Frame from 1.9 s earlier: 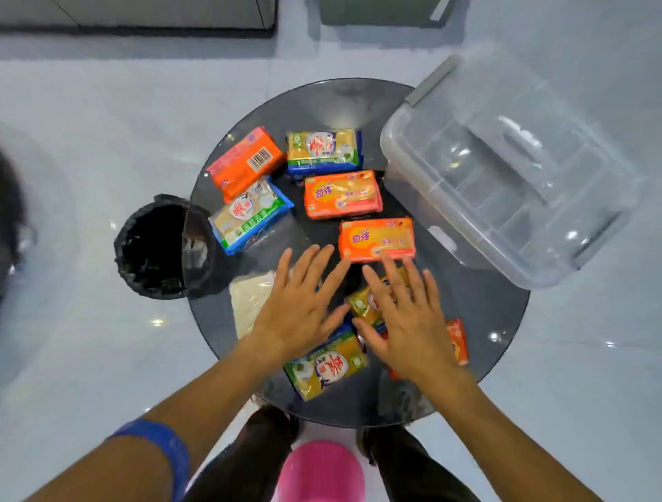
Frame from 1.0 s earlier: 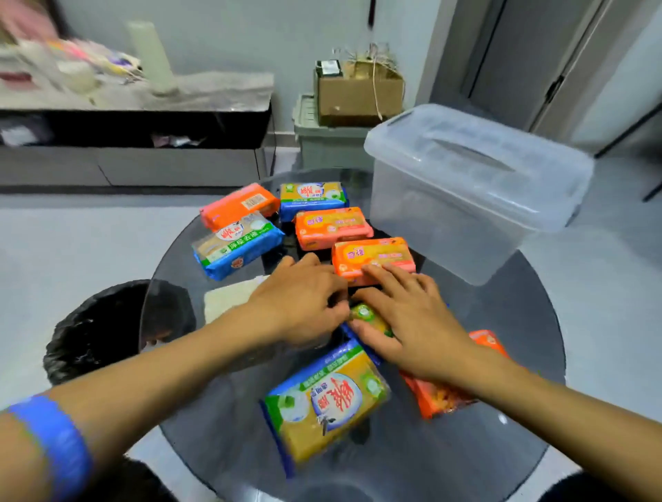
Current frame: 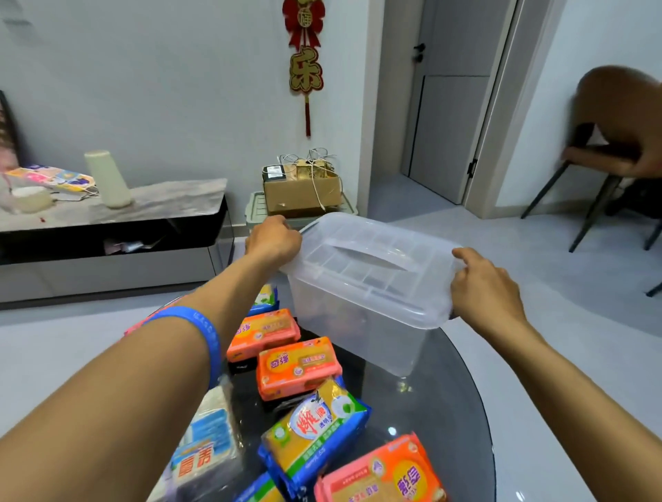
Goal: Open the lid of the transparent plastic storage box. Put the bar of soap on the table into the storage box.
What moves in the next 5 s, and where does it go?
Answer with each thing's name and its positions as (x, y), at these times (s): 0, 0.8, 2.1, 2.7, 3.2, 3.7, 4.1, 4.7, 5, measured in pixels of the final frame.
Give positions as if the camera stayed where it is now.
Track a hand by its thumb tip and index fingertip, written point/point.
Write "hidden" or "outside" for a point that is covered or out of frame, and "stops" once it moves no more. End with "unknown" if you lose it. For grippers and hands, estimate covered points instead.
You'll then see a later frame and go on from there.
transparent plastic storage box: (367, 300) (364, 312) (290, 189) (388, 302) (396, 304) (404, 310) stops
transparent box lid with handle: (372, 264) (364, 261) (388, 320) (389, 367) stops
orange wrapped soap bar: (298, 367) (298, 367) (298, 367) (298, 367) (298, 367) (298, 367) (309, 361) (262, 299) (332, 206)
orange wrapped soap bar: (383, 478) (383, 478) (383, 478) (383, 478) (383, 478) (383, 478) outside (380, 450) (435, 245)
left hand: (289, 232)/(290, 237) (310, 305)/(314, 252) (287, 225)/(294, 223) (376, 295)/(384, 293) (385, 303)/(386, 297) (324, 309)/(327, 275) (310, 384)/(304, 340) (274, 321)/(258, 290) (364, 214)/(332, 208)
right hand: (470, 277)/(454, 252) (368, 290)/(382, 283) (378, 350)/(389, 340) (452, 325)/(451, 309) (442, 326)/(445, 326) (410, 350)/(416, 314) outside/(349, 467) outside/(373, 427) (459, 282)/(427, 238)

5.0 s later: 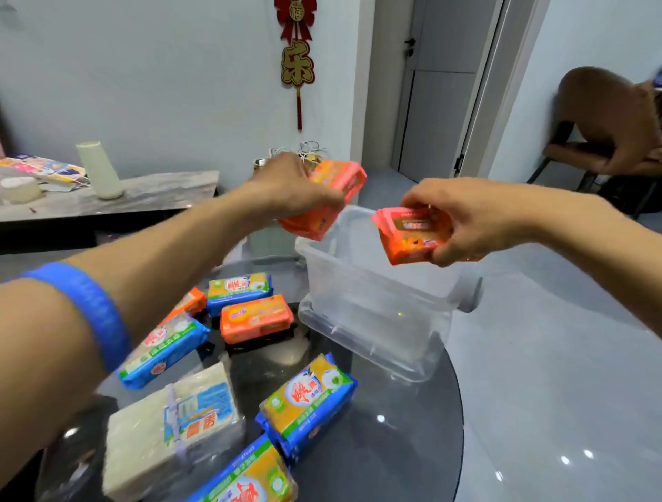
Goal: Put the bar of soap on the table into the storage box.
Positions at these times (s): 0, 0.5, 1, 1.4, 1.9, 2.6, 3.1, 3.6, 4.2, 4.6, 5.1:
orange wrapped soap bar: (324, 199) (372, 288) (374, 310) (369, 317) stops
orange wrapped soap bar: (414, 234) (420, 286) (418, 326) (411, 331) stops
yellow and blue soap bar: (246, 479) (246, 479) (246, 479) (246, 479) (246, 479) (278, 458) (355, 198) (345, 295) (336, 299) stops
yellow and blue soap bar: (307, 402) (307, 402) (307, 402) (307, 402) (307, 402) (304, 372) (419, 236) (415, 274) (345, 281) stops
left hand: (352, 207)/(324, 201) (392, 286)/(376, 284) (373, 310)/(369, 309) (363, 237)/(364, 235) (197, 455)/(204, 394) (274, 488)/(266, 413) (378, 201)/(351, 170) (364, 273)/(358, 262) (243, 268)/(242, 264) (175, 361)/(166, 335) (173, 357)/(168, 332)
right hand: (433, 266)/(407, 228) (443, 292)/(401, 280) (422, 324)/(407, 321) (414, 276)/(391, 273) (331, 412)/(287, 385) (330, 396)/(309, 348) (434, 258)/(409, 221) (428, 300)/(401, 263) (356, 258)/(338, 237) (239, 313)/(231, 296) (249, 343)/(252, 310)

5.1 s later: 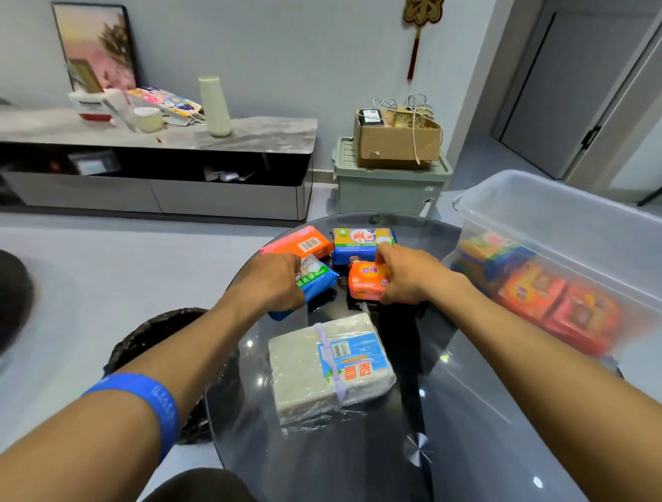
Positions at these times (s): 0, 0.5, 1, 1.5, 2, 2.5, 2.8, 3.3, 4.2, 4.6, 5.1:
orange wrapped soap bar: (374, 281) (416, 285) outside (651, 232) (601, 284) (601, 304) (592, 311) (583, 313) stops
orange soap bar with barcode: (298, 245) (298, 245) (298, 245) (298, 245) (298, 245) (298, 245) (298, 245) (298, 245) (307, 249) (306, 237) (491, 129)
beige and blue soap bar: (305, 283) (299, 257) (597, 158) (548, 277) (524, 297) stops
yellow and blue soap bar: (363, 243) (363, 243) (363, 243) (363, 243) (363, 243) (363, 243) (363, 243) (363, 243) (343, 256) (357, 238) (639, 145)
left hand: (303, 297)/(298, 272) (308, 271)/(284, 261) (599, 190)/(553, 168) (543, 272)/(523, 261) (560, 257)/(570, 273) (582, 236)/(543, 246) (545, 277)/(502, 263) (356, 240)/(358, 204) (316, 257)/(301, 230) (321, 243)/(299, 224) (532, 138)/(490, 137)
right hand: (378, 299)/(379, 265) (436, 314)/(424, 265) outside outside/(644, 200) (628, 291)/(581, 273) (568, 274)/(575, 265) (569, 283)/(582, 267) (490, 190)/(481, 167) (334, 269)/(348, 238) (343, 251)/(365, 233) (602, 168)/(600, 102)

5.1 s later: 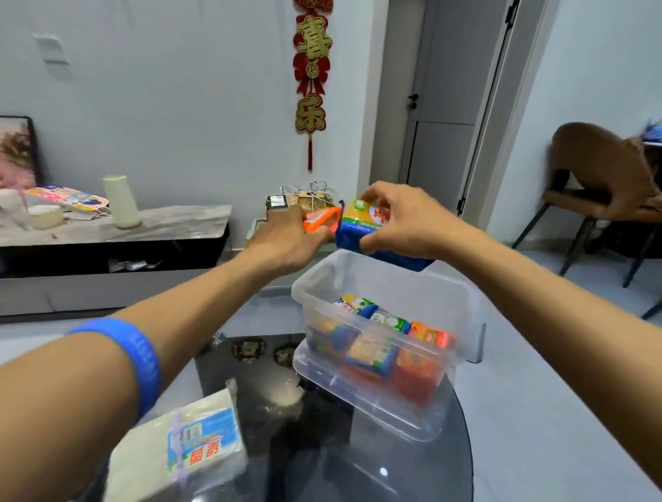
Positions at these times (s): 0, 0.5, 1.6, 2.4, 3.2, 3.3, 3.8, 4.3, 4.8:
orange soap bar with barcode: (319, 219) (362, 282) (343, 299) stops
yellow and blue soap bar: (378, 232) (399, 304) (362, 342) (362, 342) (389, 327) (386, 324) (378, 317) (370, 320) (370, 320)
large white soap pack: (176, 453) (176, 453) (176, 453) (207, 472) (442, 293) (437, 298) (431, 312) (420, 341) (420, 346)
left hand: (333, 227)/(313, 226) (366, 294)/(352, 266) (287, 306)/(285, 290) (143, 374)/(149, 361) (390, 317)/(393, 319) (390, 322)/(391, 329) (371, 308)/(386, 320) (369, 300)/(385, 297) (316, 284)/(314, 266)
right hand: (364, 247)/(362, 203) (412, 325)/(379, 285) (352, 312)/(328, 300) outside/(198, 448) (476, 314)/(421, 267) (476, 315)/(416, 273) (465, 307)/(401, 293) (420, 329)/(391, 310) (378, 326)/(393, 314)

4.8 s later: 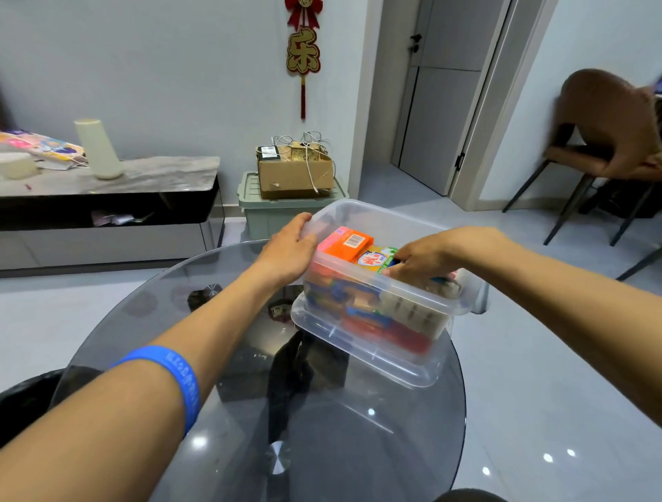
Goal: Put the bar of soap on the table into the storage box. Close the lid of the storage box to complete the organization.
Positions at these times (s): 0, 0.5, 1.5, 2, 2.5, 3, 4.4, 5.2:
transparent plastic storage box: (385, 288) (385, 288) (381, 292) (303, 275) (161, 327) (170, 328) (239, 318) (239, 318)
transparent box lid with handle: (367, 344) (367, 344) (367, 344) (367, 344) (367, 344) (363, 331) (233, 272) (247, 262)
left hand: (313, 232)/(311, 214) (311, 234)/(310, 215) (308, 251)/(312, 245) (195, 279)/(204, 249) (27, 343)/(37, 308) (56, 338)/(71, 300) (151, 274)/(157, 287) (162, 260)/(179, 256)
right hand: (378, 275)/(392, 264) (360, 259)/(369, 247) (454, 282)/(461, 246) (388, 264)/(395, 226) (274, 296)/(275, 262) (325, 332)/(334, 316) (249, 285)/(241, 282) (336, 252)/(343, 253)

